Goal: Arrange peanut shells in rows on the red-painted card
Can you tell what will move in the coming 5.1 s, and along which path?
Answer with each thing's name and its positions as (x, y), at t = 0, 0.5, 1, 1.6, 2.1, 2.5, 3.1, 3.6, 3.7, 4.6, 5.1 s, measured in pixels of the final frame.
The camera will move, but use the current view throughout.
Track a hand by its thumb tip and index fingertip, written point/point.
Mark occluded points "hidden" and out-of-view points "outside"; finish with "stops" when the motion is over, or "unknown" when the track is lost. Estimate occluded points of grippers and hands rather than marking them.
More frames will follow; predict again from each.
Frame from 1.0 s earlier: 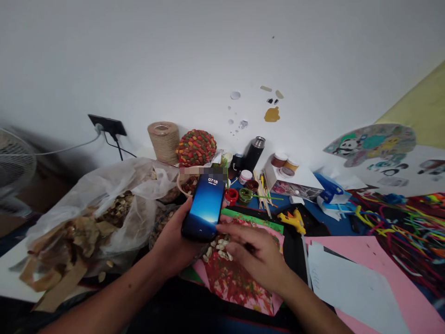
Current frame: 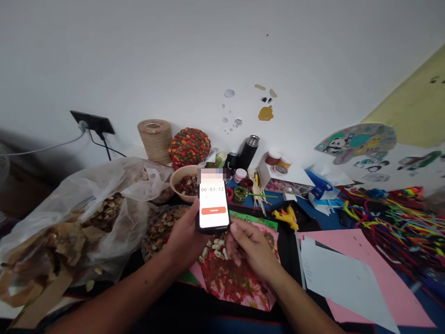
black smartphone: (217, 205) (231, 197) (308, 189) (299, 178) stops
right hand: (230, 222)/(220, 231) (252, 216)/(250, 239) (321, 203)/(319, 223) (307, 183)/(312, 197) (309, 185)/(304, 199) (266, 215)/(260, 226) (262, 210)/(259, 217) (265, 208)/(262, 218) (267, 208)/(264, 218) (264, 209)/(263, 219) (261, 210)/(260, 219)

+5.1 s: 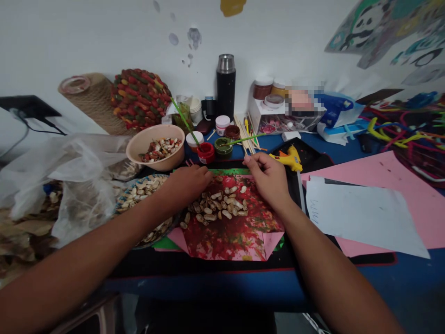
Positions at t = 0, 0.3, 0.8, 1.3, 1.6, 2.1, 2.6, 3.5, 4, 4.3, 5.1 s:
left hand: (201, 181)/(204, 182) (203, 180)/(202, 181) (218, 196)/(216, 195) (198, 181)/(195, 182) (201, 188)/(202, 188) (206, 183)/(211, 182) (225, 187)/(222, 188) (223, 180)/(222, 179) (233, 189)/(233, 187) (234, 187)/(238, 185) (235, 178)/(234, 176)
right hand: (245, 157)/(248, 170) (244, 158)/(248, 170) (243, 158)/(248, 171) (243, 160)/(248, 173) (241, 163)/(245, 173) stops

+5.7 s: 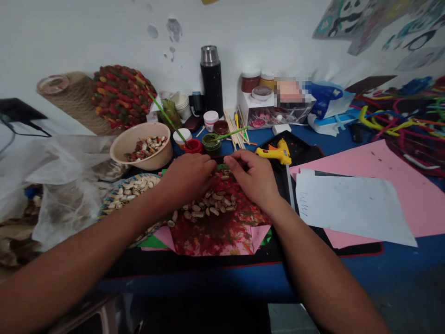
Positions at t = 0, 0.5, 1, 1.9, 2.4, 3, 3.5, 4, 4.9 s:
left hand: (214, 177)/(210, 176) (208, 182)/(210, 182) (212, 186)/(214, 185) (215, 185)/(209, 185) (209, 179)/(206, 179) (203, 184)/(201, 184) (206, 182)/(207, 183) (211, 188)/(212, 187) (220, 201)/(218, 203)

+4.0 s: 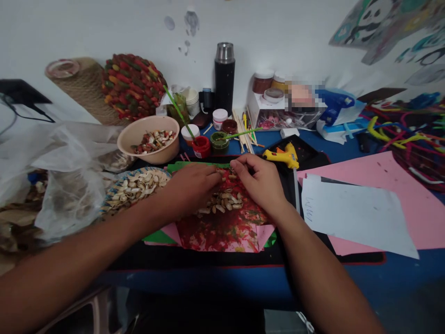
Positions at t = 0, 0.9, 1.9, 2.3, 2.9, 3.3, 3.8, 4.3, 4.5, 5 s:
left hand: (218, 186)/(219, 185) (225, 200)/(223, 202) (225, 197)/(225, 201) (220, 190)/(219, 194) (228, 184)/(229, 181) (228, 189)/(231, 185) (224, 189)/(224, 189) (232, 192)/(237, 190) (234, 198)/(239, 198) (238, 193)/(237, 192)

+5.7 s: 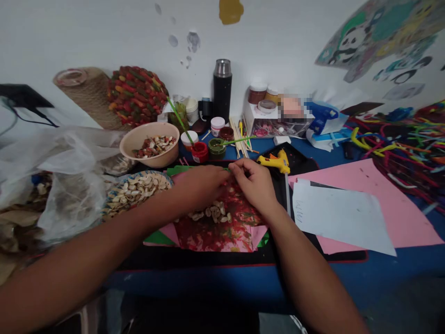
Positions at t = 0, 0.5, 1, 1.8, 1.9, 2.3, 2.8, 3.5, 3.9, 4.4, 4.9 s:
left hand: (223, 186)/(225, 183) (214, 203)/(213, 203) (216, 188)/(212, 191) (219, 195)/(214, 197) (218, 193)/(213, 195) (219, 186)/(217, 185) (220, 185)/(216, 185) (220, 193)/(214, 192) (217, 194)/(222, 194) (220, 192)/(224, 195) (220, 182)/(221, 181)
right hand: (231, 166)/(232, 174) (230, 166)/(233, 175) (230, 166)/(231, 175) (227, 169)/(228, 176) (227, 169)/(228, 176) (226, 170)/(225, 175) (226, 171)/(225, 175) (226, 172)/(224, 176) (226, 172)/(224, 175) (227, 170)/(225, 175) (223, 173)/(220, 175)

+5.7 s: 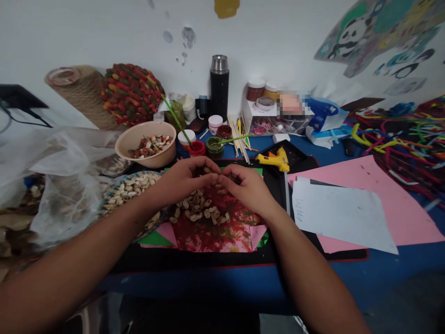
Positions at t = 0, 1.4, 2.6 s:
left hand: (222, 176)/(218, 176) (208, 173)/(203, 169) (213, 194)/(211, 193)
right hand: (217, 177)/(218, 183) (241, 149)/(244, 161) (231, 163)/(226, 162)

